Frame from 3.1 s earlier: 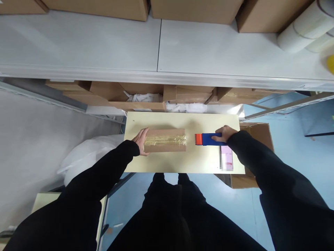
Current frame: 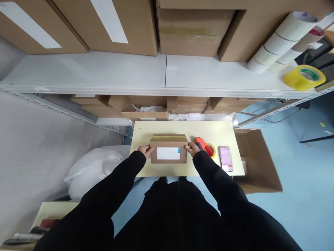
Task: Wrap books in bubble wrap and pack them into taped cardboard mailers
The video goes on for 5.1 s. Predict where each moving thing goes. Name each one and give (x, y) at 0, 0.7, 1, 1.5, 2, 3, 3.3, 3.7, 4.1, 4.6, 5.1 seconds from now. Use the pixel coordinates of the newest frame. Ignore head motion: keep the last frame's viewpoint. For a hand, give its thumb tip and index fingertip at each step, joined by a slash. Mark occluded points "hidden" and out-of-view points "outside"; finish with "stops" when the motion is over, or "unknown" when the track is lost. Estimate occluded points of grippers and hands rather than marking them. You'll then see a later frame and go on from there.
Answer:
small cardboard mailer box with white label: (169, 150) (162, 150) stops
blue and orange tape dispenser with yellow tape: (205, 148) (205, 148) (205, 147) (199, 143) (194, 144) (194, 143) (193, 140) (193, 136) (205, 145) (205, 148) (203, 148)
left hand: (153, 149)/(153, 149) (147, 147)/(143, 144) (153, 148)/(152, 139) (175, 132)/(174, 133) (185, 135)/(184, 135) (183, 133)/(181, 135) (182, 134)/(179, 134) (176, 130)/(174, 129) unknown
right hand: (185, 148)/(184, 143) (193, 149)/(196, 145) (199, 157)/(203, 152) (207, 147)/(208, 150) (203, 147)/(203, 150) (201, 145)/(203, 149) (199, 139)/(200, 145) (197, 131)/(194, 134) (207, 139)/(203, 143) (207, 143)/(203, 146) (205, 143)/(201, 145)

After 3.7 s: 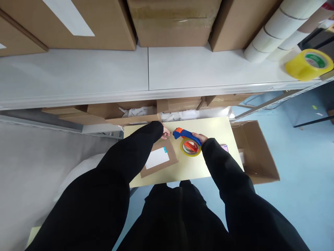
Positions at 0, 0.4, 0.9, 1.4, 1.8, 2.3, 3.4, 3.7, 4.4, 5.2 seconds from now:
small cardboard mailer box with white label: (158, 157) (158, 157) (158, 157) (158, 157) (156, 159) (160, 161) (168, 157) (168, 158) (168, 155) (162, 148)
blue and orange tape dispenser with yellow tape: (188, 142) (202, 147) (203, 151) (200, 151) (201, 154) (199, 155) (191, 153) (191, 151) (196, 149) (196, 160)
right hand: (192, 133)/(189, 137) (204, 140)/(200, 144) (204, 143)/(201, 147) (202, 144)/(198, 147) (202, 146)/(199, 150) (200, 146)/(198, 151) (192, 144)/(188, 149) (191, 142)/(187, 147) (196, 141)/(194, 146) (196, 151)/(193, 154)

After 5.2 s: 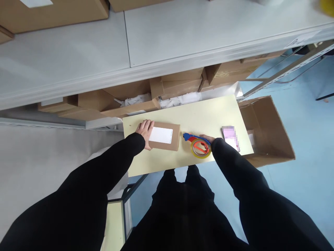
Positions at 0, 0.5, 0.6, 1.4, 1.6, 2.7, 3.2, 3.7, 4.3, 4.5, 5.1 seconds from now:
blue and orange tape dispenser with yellow tape: (198, 145) (193, 136) (193, 136) hidden hidden (196, 155) (192, 144) (200, 143) (197, 138) (199, 136) (208, 125)
left hand: (152, 147)/(154, 122) (149, 144)/(159, 127) (154, 141)/(166, 128) (156, 142)/(170, 122) (156, 143)/(165, 118) (160, 140)/(143, 117) (156, 151)/(143, 127) (157, 150)/(165, 127) (158, 150)/(166, 128) (160, 149)/(165, 125) (163, 148)/(159, 125)
right hand: (199, 136)/(195, 139) (194, 126)/(192, 130) (193, 126)/(192, 130) unknown

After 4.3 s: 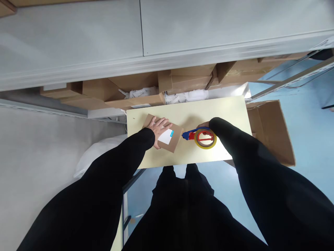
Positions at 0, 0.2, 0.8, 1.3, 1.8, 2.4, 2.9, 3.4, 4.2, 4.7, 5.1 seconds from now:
small cardboard mailer box with white label: (163, 133) (163, 132) (161, 131) (163, 135) (161, 137) (161, 137) (162, 137) (161, 138) (178, 144) (177, 143) (219, 157)
blue and orange tape dispenser with yellow tape: (202, 137) (204, 135) (214, 125) (217, 134) outside (252, 6) stops
left hand: (161, 146)/(171, 124) (164, 145)/(171, 121) (167, 144)/(165, 121) (168, 148)/(163, 125) (150, 143)/(135, 134) (146, 134)/(145, 133) (147, 130)/(150, 130) (139, 127)/(146, 134) (159, 147)/(157, 144) (159, 152)/(156, 145) (192, 156)/(189, 140)

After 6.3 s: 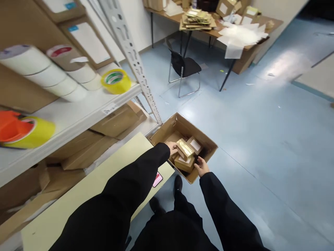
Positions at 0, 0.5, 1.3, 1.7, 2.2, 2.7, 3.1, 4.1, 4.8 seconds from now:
left hand: (176, 151)/(177, 145) (88, 227)/(84, 212) unknown

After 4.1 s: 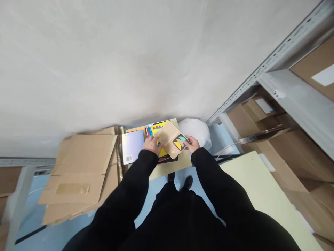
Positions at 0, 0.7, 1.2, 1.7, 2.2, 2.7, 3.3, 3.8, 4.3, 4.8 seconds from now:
tan book with colorful semicircles on the cover: (172, 139) (230, 166) outside outside (300, 232) (319, 228) (313, 232) (311, 232) (330, 244) (322, 236)
left hand: (164, 145)/(161, 138) (216, 161)/(212, 161) (281, 244)/(268, 229) outside/(276, 239) (278, 216)/(270, 208) unknown
right hand: (184, 142)/(185, 137) (246, 182)/(241, 173) outside outside outside/(323, 244) outside/(333, 240) outside outside outside outside

